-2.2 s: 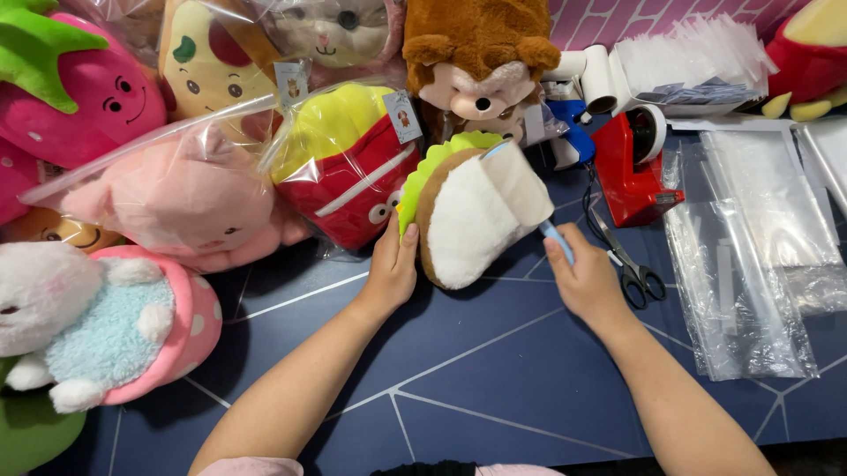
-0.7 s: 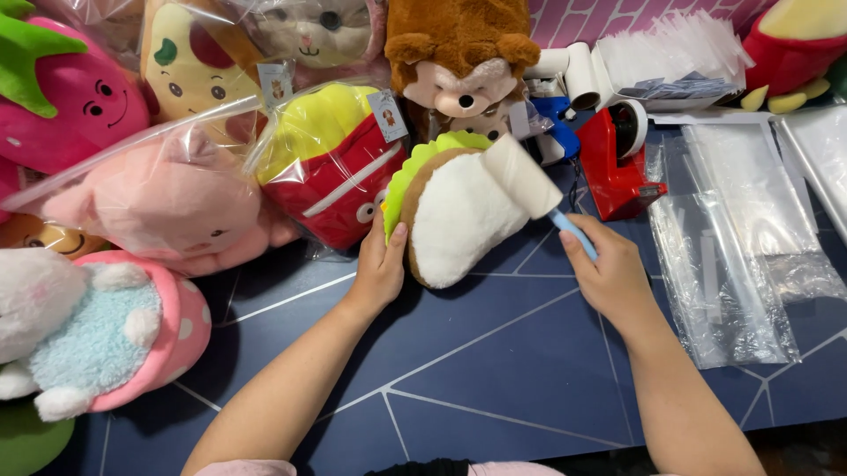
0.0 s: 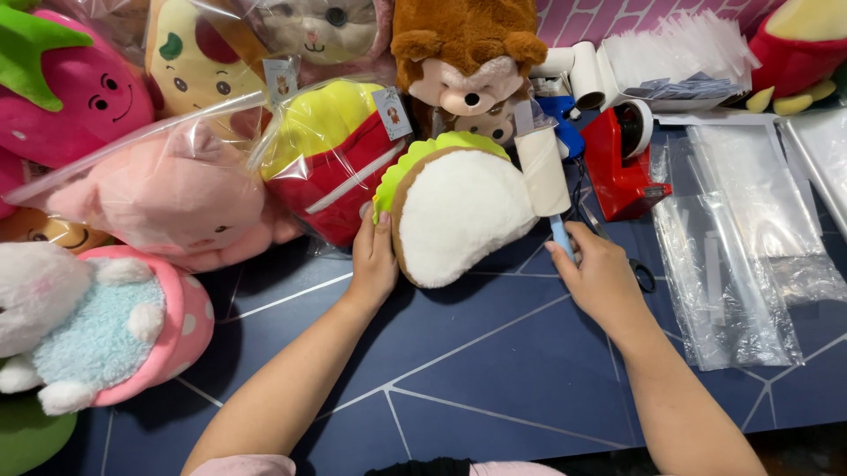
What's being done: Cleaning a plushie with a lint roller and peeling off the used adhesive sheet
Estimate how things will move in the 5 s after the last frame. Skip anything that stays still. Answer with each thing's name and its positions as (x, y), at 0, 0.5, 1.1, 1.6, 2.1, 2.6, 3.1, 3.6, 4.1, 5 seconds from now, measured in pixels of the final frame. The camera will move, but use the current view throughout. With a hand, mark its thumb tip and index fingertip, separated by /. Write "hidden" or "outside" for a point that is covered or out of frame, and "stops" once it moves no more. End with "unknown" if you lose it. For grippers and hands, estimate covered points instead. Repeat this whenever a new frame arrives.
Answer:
taco-shaped plushie with white face: (454, 210) (445, 200) (439, 197) (455, 209) (461, 222) (469, 217) (477, 220) (467, 225) (464, 224) (461, 218)
lint roller with blue handle: (549, 193) (514, 218) (520, 208) (484, 261) (531, 205) (528, 236) (517, 259) (519, 232) (523, 214) (501, 276)
left hand: (377, 212)/(390, 191) (367, 205)/(380, 182) (365, 205)/(373, 179) (390, 221)/(402, 196) (397, 222)/(424, 213) (406, 232)/(400, 203) (408, 214)/(426, 207) (393, 205)/(411, 197) (399, 205)/(414, 202) (392, 201)/(409, 200)
right hand: (548, 251)/(554, 236) (526, 269)/(534, 249) (528, 260)/(538, 241) (508, 297)/(507, 277) (549, 255)/(549, 231) (579, 253)/(556, 260) (565, 236)/(587, 274) (567, 227)/(576, 264) (575, 221)/(572, 256) (543, 249)/(557, 266)

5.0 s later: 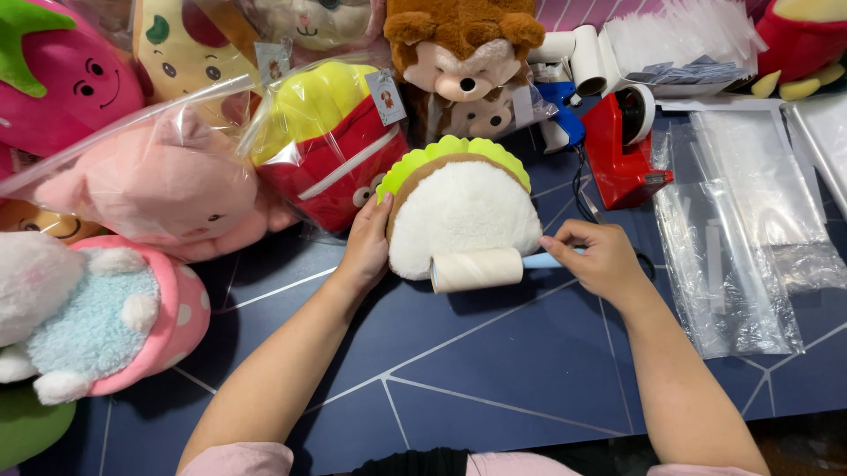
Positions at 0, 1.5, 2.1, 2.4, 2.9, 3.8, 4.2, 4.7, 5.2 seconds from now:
lint roller with blue handle: (500, 266) (521, 195) (500, 227) (537, 226) (517, 258) (532, 191) (533, 190) (513, 237) (561, 170)
left hand: (389, 190)/(407, 189) (395, 194)/(415, 199) (388, 190)/(409, 190) (388, 197)/(408, 195) (382, 190)/(403, 188) (402, 200)/(412, 199) (400, 199)/(413, 200) (391, 197)/(411, 198) (395, 206)/(417, 207)
right hand: (542, 239)/(557, 255) (587, 210)/(588, 229) (565, 218)/(569, 243) (591, 208)/(591, 240) (577, 206)/(580, 241) (586, 197)/(582, 233) (559, 212)/(566, 240) (537, 245)/(545, 251) (589, 197)/(602, 231)

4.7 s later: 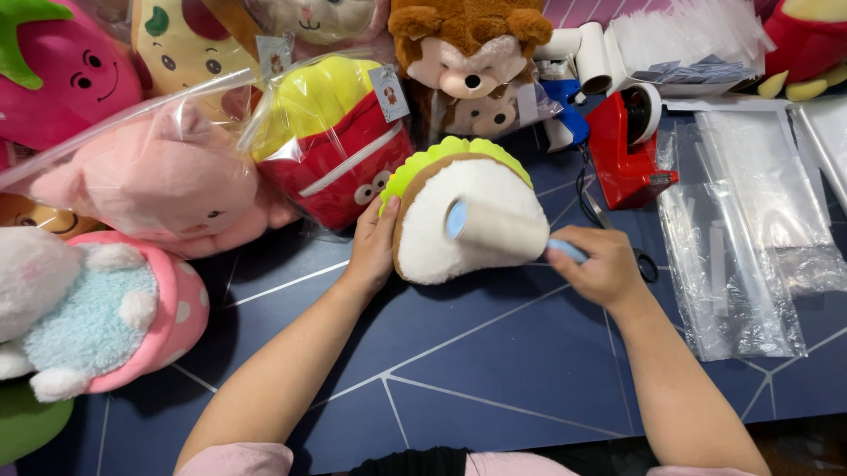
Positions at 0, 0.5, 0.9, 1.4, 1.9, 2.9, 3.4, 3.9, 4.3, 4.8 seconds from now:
taco-shaped plushie with white face: (463, 210) (468, 213) (453, 196) (462, 199) (461, 204) (465, 197) (458, 198) (454, 198) (448, 196) (454, 212)
lint roller with blue handle: (516, 235) (565, 168) (498, 223) (491, 235) (567, 165) (562, 178) (564, 177) (554, 176) (487, 224) (566, 171)
left hand: (393, 193)/(413, 195) (397, 203)/(420, 204) (386, 211)/(407, 204) (399, 225)/(417, 213) (416, 240)/(413, 208) (437, 237)/(412, 202) (410, 217)/(400, 202) (387, 199)/(400, 205) (373, 193)/(391, 201) (394, 216)/(392, 224)
right hand: (541, 244)/(548, 250) (593, 196)/(605, 230) (531, 245)/(556, 259) (525, 259)/(549, 267) (592, 204)/(601, 237) (564, 217)/(553, 229) (563, 220)/(565, 232) (559, 216)/(567, 224) (506, 264)/(519, 252) (566, 206)/(554, 227)

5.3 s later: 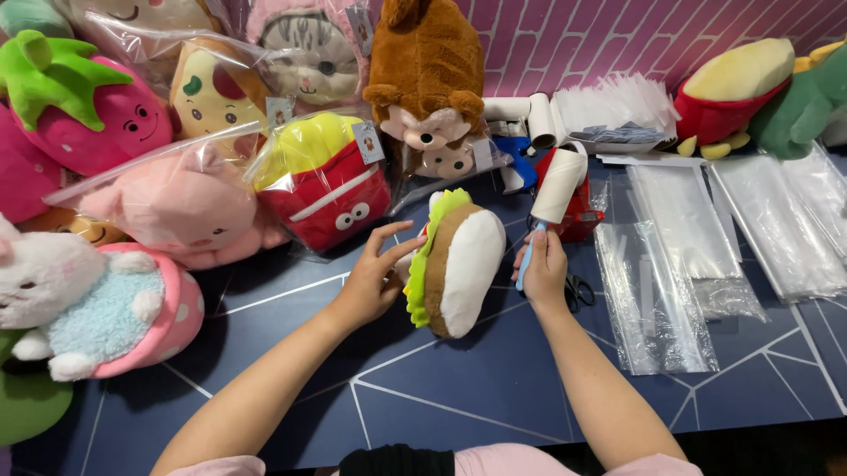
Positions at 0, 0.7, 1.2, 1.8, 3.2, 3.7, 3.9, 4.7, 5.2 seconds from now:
taco-shaped plushie with white face: (453, 263) (477, 273) (440, 271) (404, 219) stops
lint roller with blue handle: (551, 206) (545, 204) (544, 206) (542, 207) (413, 280) (442, 288) (440, 290) stops
left hand: (398, 271)/(425, 233) (477, 264)/(475, 265) (418, 238)/(416, 223) (394, 156)/(394, 150) (425, 302)/(417, 282) (427, 314)/(418, 299) (412, 308)/(416, 299) (417, 310)/(413, 293) (431, 317)/(426, 285)
right hand: (545, 230)/(524, 243) (541, 228)/(522, 242) (540, 228)/(521, 244) (540, 228)/(521, 244) (447, 302)/(449, 329) (449, 308)/(451, 316) (446, 309)/(449, 313) (440, 307)/(442, 312) (439, 311)/(441, 315)

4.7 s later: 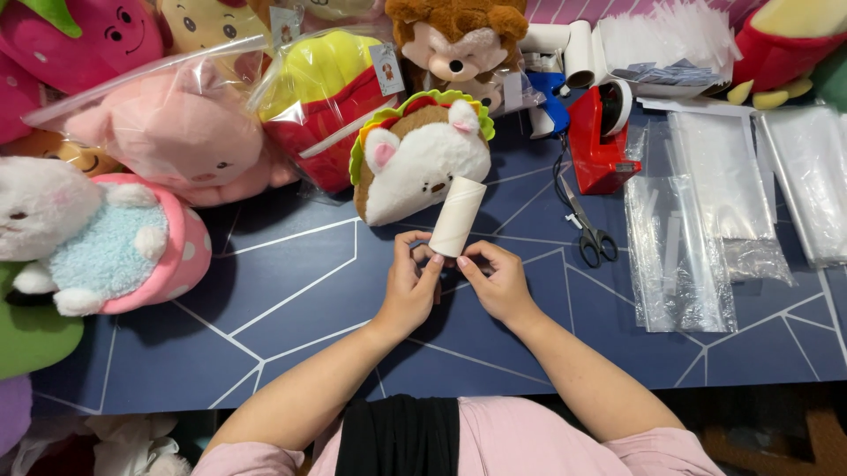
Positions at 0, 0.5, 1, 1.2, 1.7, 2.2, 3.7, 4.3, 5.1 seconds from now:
left hand: (434, 256)/(430, 239) (448, 265)/(444, 231) (446, 256)/(443, 230) (446, 256)/(444, 229) (453, 260)/(444, 227) (439, 252)/(438, 226) (439, 255)/(441, 224) (441, 258)/(439, 226) (441, 261)/(435, 236)
right hand: (458, 255)/(459, 260) (456, 258)/(457, 262) (461, 257)/(461, 261) (461, 256)/(459, 260) (458, 261)/(459, 260) (459, 261)/(459, 262) (465, 260)/(463, 265) (468, 258)/(464, 267) (480, 253)/(478, 264)

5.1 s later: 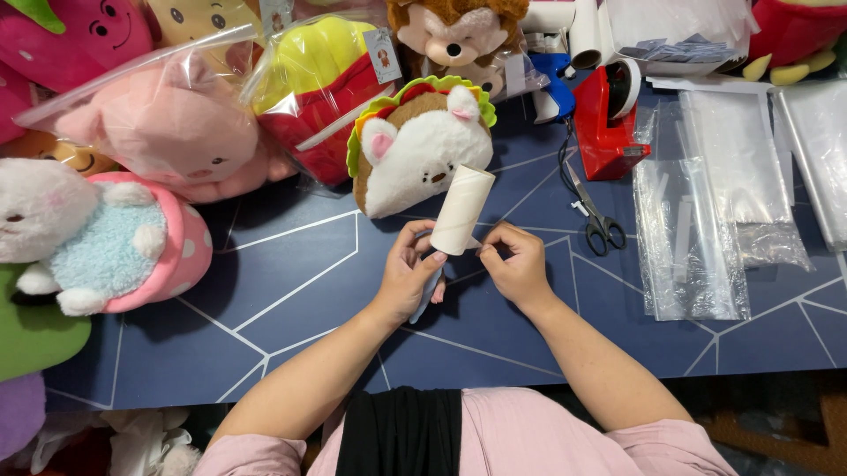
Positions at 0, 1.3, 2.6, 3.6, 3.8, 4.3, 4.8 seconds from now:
lint roller with blue handle: (453, 231) (444, 223) (414, 233) (335, 204) (280, 195) (253, 238) (279, 198)
white adhesive lint sheet: (475, 245) (486, 226) (550, 161) (569, 204) stops
left hand: (443, 252)/(437, 227) (444, 252)/(432, 249) (415, 267)/(410, 263) (295, 270)/(253, 268) (232, 282)/(190, 293) (221, 237)/(197, 229) (273, 172)/(252, 149)
right hand: (483, 243)/(481, 255) (514, 221)/(506, 240) (619, 191)/(617, 196) (616, 192)/(610, 198) (610, 195)/(604, 199) stops

